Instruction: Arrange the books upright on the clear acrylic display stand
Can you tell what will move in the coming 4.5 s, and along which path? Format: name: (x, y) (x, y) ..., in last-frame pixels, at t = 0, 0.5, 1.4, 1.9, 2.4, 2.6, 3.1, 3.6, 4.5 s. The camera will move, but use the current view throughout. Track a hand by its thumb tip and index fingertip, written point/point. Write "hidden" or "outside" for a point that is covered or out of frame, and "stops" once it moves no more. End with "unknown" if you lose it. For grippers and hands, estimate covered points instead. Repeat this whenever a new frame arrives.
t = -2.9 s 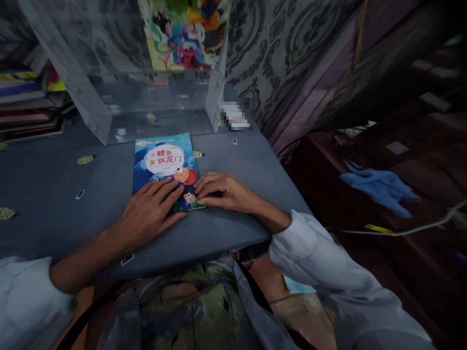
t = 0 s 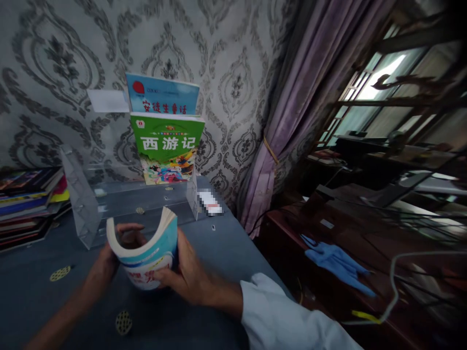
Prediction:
blue carp picture book: (147, 264) (153, 266) (158, 249) (165, 137) (171, 143) (172, 143) (168, 127) (171, 140) (170, 152)
left hand: (122, 248)/(147, 222) (132, 286)/(138, 233) unknown
right hand: (150, 279)/(162, 218) (160, 298)/(169, 233) (171, 267)/(180, 226) (181, 159)/(195, 132) (185, 154)/(193, 137) (187, 155)/(194, 140) (185, 143)/(190, 137) (187, 150)/(192, 145) (191, 161)/(188, 150)

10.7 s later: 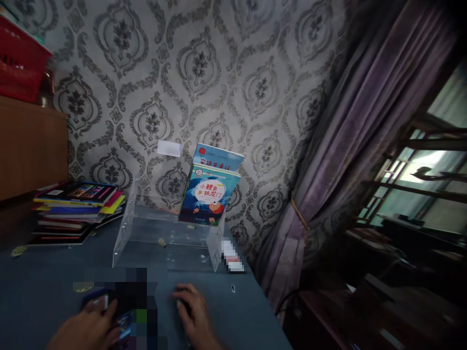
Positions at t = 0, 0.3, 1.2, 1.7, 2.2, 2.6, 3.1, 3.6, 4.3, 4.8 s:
black glossy book: hidden (168, 318) (165, 334) (166, 334) (168, 332) (180, 330) (179, 332) (179, 328) stops
right hand: (180, 305)/(172, 295) (187, 298)/(181, 289) (184, 296)/(177, 282) (183, 295)/(177, 282) (185, 294)/(179, 282) (195, 293)/(188, 280) (176, 295)/(169, 279) (192, 291)/(188, 274) (196, 289)/(191, 269) (203, 305)/(195, 287)

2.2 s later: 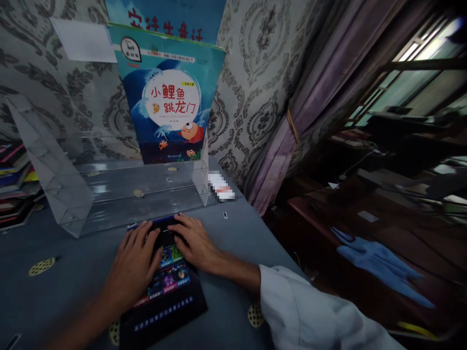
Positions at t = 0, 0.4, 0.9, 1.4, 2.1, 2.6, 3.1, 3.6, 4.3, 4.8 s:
black glossy book: (162, 274) (175, 268) (174, 271) (174, 267) (173, 266) (172, 266) (173, 266) (175, 261) (173, 268) (172, 267)
left hand: (159, 246)/(160, 233) (171, 240)/(172, 229) (158, 245)/(160, 230) (159, 245)/(161, 230) (179, 235)/(183, 220) (184, 231)/(189, 219) (187, 234)/(194, 223) (188, 246)/(197, 235) (192, 277)/(202, 256) (193, 293)/(206, 267)
right hand: (174, 237)/(166, 228) (186, 233)/(176, 223) (164, 242)/(153, 230) (182, 232)/(175, 218) (186, 230)/(177, 213) (195, 242)/(185, 228) (196, 249)/(185, 235) (202, 259)/(189, 249) (210, 286)/(199, 276) (217, 304)/(203, 294)

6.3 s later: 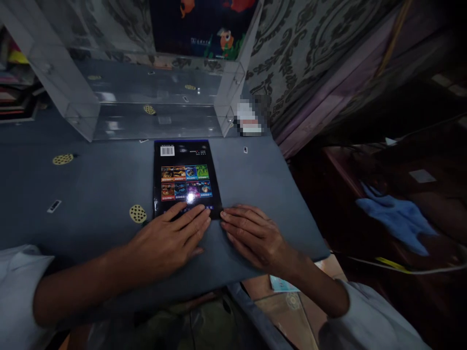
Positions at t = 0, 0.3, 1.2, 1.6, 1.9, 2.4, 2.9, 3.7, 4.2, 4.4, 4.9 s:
black glossy book: (185, 180) (184, 181) (181, 180) (184, 180) (185, 181) (186, 183) (187, 182) (187, 188) (187, 203) stops
left hand: (205, 246)/(211, 224) (179, 247)/(188, 227) (153, 247)/(163, 233) (156, 247)/(165, 229) (153, 246)/(164, 227) (152, 244)/(164, 230) (150, 242)/(165, 230) (171, 157)/(175, 147) (174, 164)/(175, 161) (176, 167)/(177, 160) (202, 172)/(210, 156)
right hand: (230, 233)/(215, 228) (230, 234)/(216, 228) (163, 243)/(150, 220) (158, 197)/(143, 189) (156, 165)/(143, 157) (155, 187)/(145, 166) (193, 163)/(188, 145) (196, 164)/(194, 146) (197, 179)/(193, 158) (198, 179)/(194, 159) (207, 163)/(201, 145)

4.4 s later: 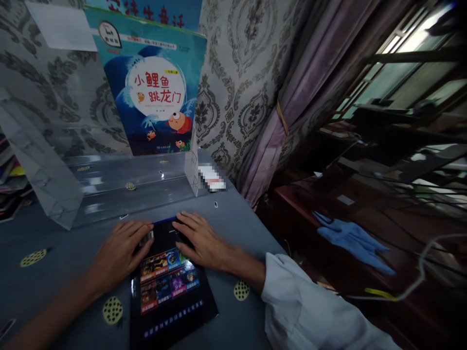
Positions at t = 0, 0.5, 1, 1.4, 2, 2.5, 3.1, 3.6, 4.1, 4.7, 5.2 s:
black glossy book: (168, 277) (168, 278) (168, 279) (167, 280) (166, 279) (166, 285) (166, 280) (161, 283) (161, 281) (177, 261) (149, 274)
left hand: (153, 239)/(155, 230) (179, 237)/(185, 219) (180, 234)/(186, 220) (181, 234)/(186, 220) (181, 234)/(185, 220) (183, 239)/(188, 224) (153, 223)/(147, 228) (150, 217)/(137, 232) (152, 228)/(139, 234) (139, 186)/(149, 211) (140, 198)/(153, 216)
right hand: (175, 246)/(171, 225) (181, 229)/(175, 212) (182, 239)/(176, 218) (194, 278)/(184, 250) outside/(197, 305) outside/(195, 315) (195, 330)/(184, 284) (188, 328)/(179, 277) (188, 309)/(178, 265) (196, 297)/(180, 283) outside/(108, 345)

